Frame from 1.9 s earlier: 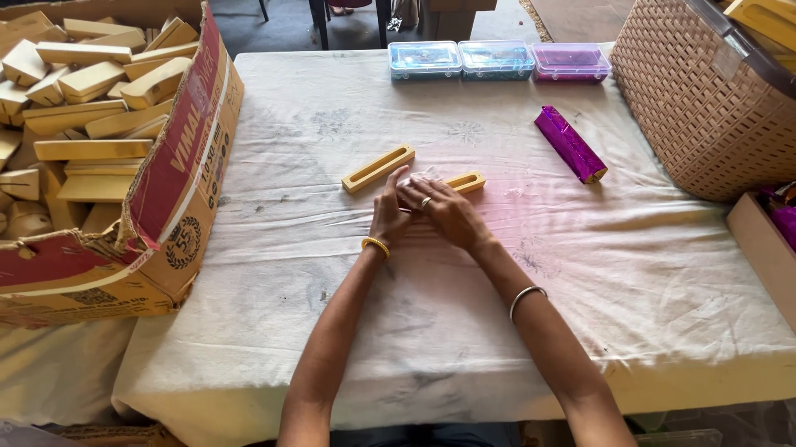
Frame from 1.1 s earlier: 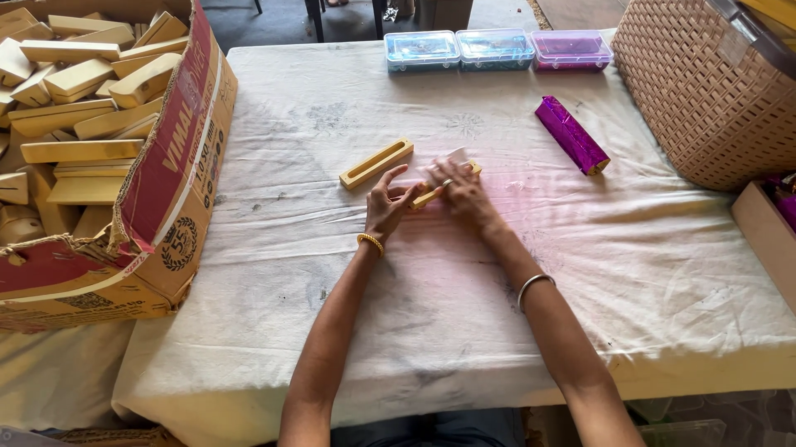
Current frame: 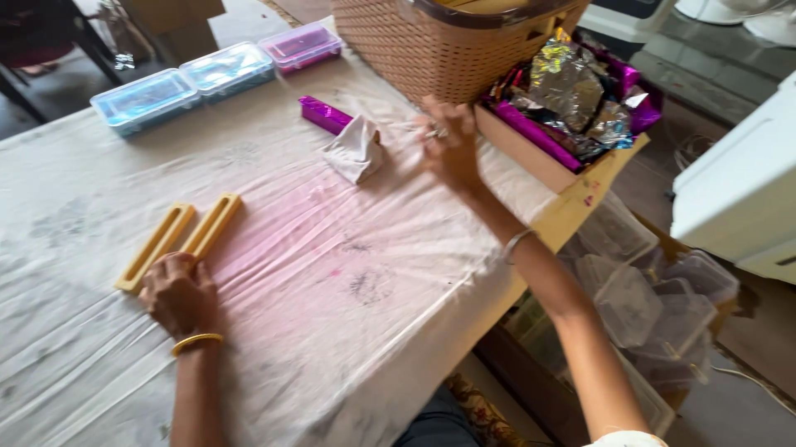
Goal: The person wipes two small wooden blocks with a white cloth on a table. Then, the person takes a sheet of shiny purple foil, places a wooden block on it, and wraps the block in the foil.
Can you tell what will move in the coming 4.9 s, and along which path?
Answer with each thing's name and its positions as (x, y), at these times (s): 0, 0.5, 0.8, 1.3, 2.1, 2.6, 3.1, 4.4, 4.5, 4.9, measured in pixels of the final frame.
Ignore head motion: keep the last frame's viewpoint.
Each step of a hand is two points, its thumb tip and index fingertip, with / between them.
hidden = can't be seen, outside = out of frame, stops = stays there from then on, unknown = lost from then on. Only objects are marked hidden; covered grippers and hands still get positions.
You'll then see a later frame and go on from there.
purple and silver foil sheet: hidden hidden hidden hidden hidden hidden (615, 94) (637, 107) (635, 89) (738, 4)
crumpled silver foil: (566, 82) (566, 82) (566, 82) (566, 82) (557, 91) (554, 84) (563, 92) (552, 105) (545, 104) (555, 96)
left hand: (202, 263)/(193, 264) (198, 266)/(185, 266) (192, 277)/(177, 277) (186, 277)/(172, 276) (189, 277)/(170, 271) (193, 275)/(172, 263) (190, 275)/(168, 261) (602, 186)/(575, 148) (603, 184)/(574, 151) (592, 188)/(583, 139)
right hand: (423, 132)/(421, 120) (638, 93)/(647, 96) (631, 86)/(640, 85) (588, 117)/(618, 121) (579, 102)/(584, 100) (566, 138)/(547, 122) (627, 100)/(635, 95) (654, 78)/(657, 76) (664, 66)/(667, 65) outside

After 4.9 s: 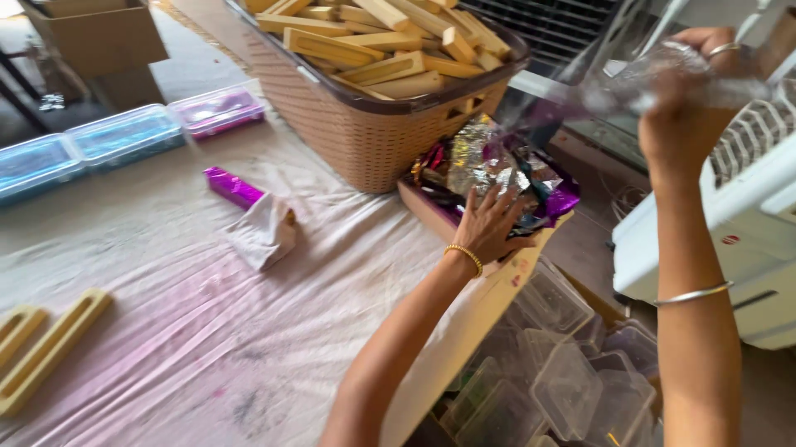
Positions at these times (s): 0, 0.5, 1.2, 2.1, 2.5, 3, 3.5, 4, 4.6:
purple and silver foil sheet: (634, 84) (224, 216) (179, 337) (34, 318) (79, 380) (170, 420) (185, 412) (169, 377) (221, 385)
crumpled silver foil: (485, 161) (528, 189) hidden hidden hidden hidden hidden hidden hidden
left hand: (536, 244)/(524, 196) (200, 248)/(178, 229) (149, 323)/(173, 289) (36, 358)/(18, 348) (29, 366)/outside (38, 362)/(42, 355) (68, 357)/(80, 357) (68, 378)/(64, 373) (151, 369)/(147, 367)
right hand: (663, 71)/(673, 73) (282, 150)/(289, 151) (104, 308)/(69, 286) (147, 237)/(127, 231) (37, 371)/outside (89, 360)/(98, 349) (68, 378)/(56, 360) (131, 288)/(141, 293) (171, 313)/(178, 304)

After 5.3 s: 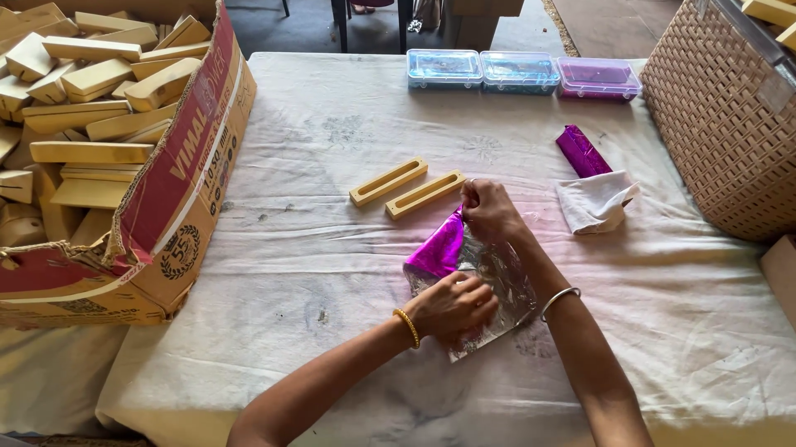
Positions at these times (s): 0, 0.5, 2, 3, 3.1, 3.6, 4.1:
slotted wooden block: (425, 195) (425, 195) (436, 186) (487, 184) stops
slotted wooden block: (388, 181) (388, 181) (386, 189) (514, 184) (518, 184) (522, 187) (526, 170)
purple and silver foil sheet: (470, 281) (467, 280) (449, 283) (430, 265) stops
left hand: (486, 314)/(493, 296) (441, 249)/(424, 229) (462, 264)/(448, 214) (447, 261)/(451, 221) stops
right hand: (463, 207)/(465, 205) (457, 207)/(463, 203) (398, 200)/(373, 179) (500, 195)/(528, 169) (506, 195)/(528, 169) (519, 192)/(531, 176) (532, 195)/(542, 168)

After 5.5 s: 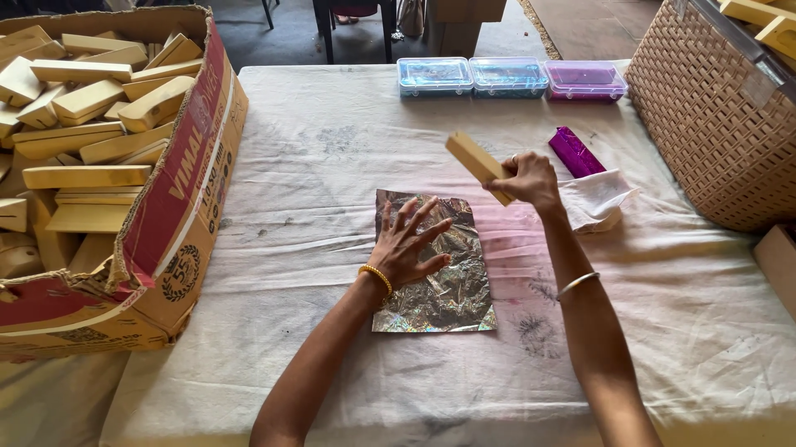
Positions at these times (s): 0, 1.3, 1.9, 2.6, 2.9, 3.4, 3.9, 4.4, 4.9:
slotted wooden block: (480, 174) (425, 219) (420, 220) (420, 218) (420, 217) (427, 226) (421, 223) stops
slotted wooden block: (485, 163) (427, 207) (420, 204) (421, 202) (421, 202) (427, 211) (420, 210) stops
left hand: (450, 260)/(449, 220) (428, 265)/(381, 192) (431, 261)/(368, 188) (433, 261)/(378, 198) (433, 261)/(379, 200) (402, 209)/(382, 201) (401, 228)/(391, 193) (399, 217)/(391, 195) (400, 217)/(391, 197)
right hand: (487, 187)/(501, 171) (453, 232)/(455, 219) (455, 213)/(447, 196) (453, 214)/(446, 198) (450, 215)/(445, 196) (438, 215)/(442, 196) (445, 226)/(443, 201) (442, 221)/(447, 192) (443, 212)/(448, 188)

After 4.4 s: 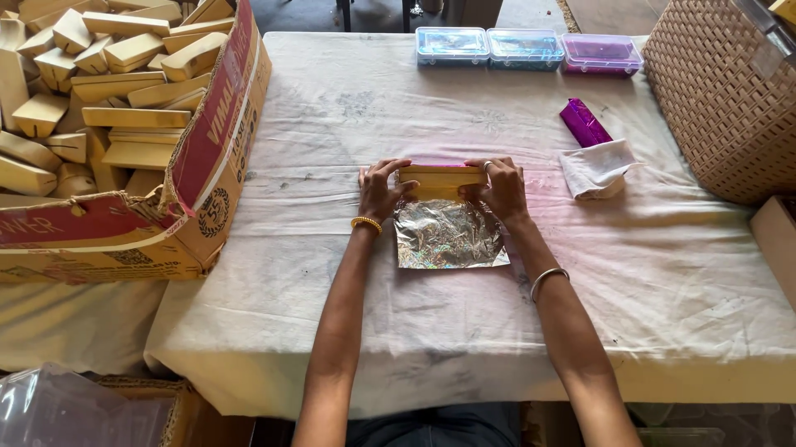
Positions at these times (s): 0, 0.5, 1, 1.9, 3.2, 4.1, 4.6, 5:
purple and silver foil sheet: (449, 221) (449, 223) (448, 208) (445, 206) (449, 200) stops
left hand: (417, 185)/(410, 163) (417, 186)/(410, 165) (417, 184)/(417, 167) (419, 179)/(413, 171) (434, 208)/(423, 167) (414, 178)/(430, 154) (407, 192)/(402, 147) (434, 195)/(406, 150)
right hand: (460, 191)/(466, 162) (461, 182)/(468, 158) (463, 185)/(470, 167) (462, 177)/(470, 168) (468, 187)/(471, 169) (467, 191)/(480, 177) stops

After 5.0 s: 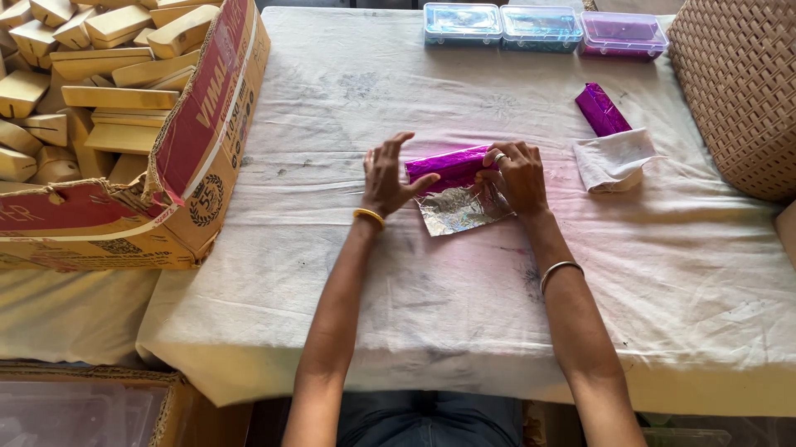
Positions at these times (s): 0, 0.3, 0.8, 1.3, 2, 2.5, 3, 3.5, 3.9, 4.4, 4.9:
purple and silver foil sheet: (458, 185) (461, 179) (457, 186) (459, 176) (457, 174) (459, 176) (457, 179) (454, 166) (454, 167) (456, 170) (458, 173)
left hand: (439, 180)/(410, 133) (446, 197)/(407, 135) (449, 204)/(404, 134) (437, 185)/(447, 152) (440, 192)/(455, 153) (443, 193)/(455, 170) (449, 215)/(451, 207) (459, 194)/(444, 194) (438, 186)/(452, 155) (450, 195)/(447, 177) (475, 212)/(450, 173)
right hand: (479, 173)/(487, 163) (474, 176)/(490, 169) (471, 171)/(474, 134) (475, 170)/(482, 142) (475, 165)/(481, 139) (475, 163)/(484, 143) (474, 177)/(478, 143) (473, 173)/(484, 149) (469, 174)/(483, 146) (474, 176)/(488, 145) (473, 183)/(489, 158)

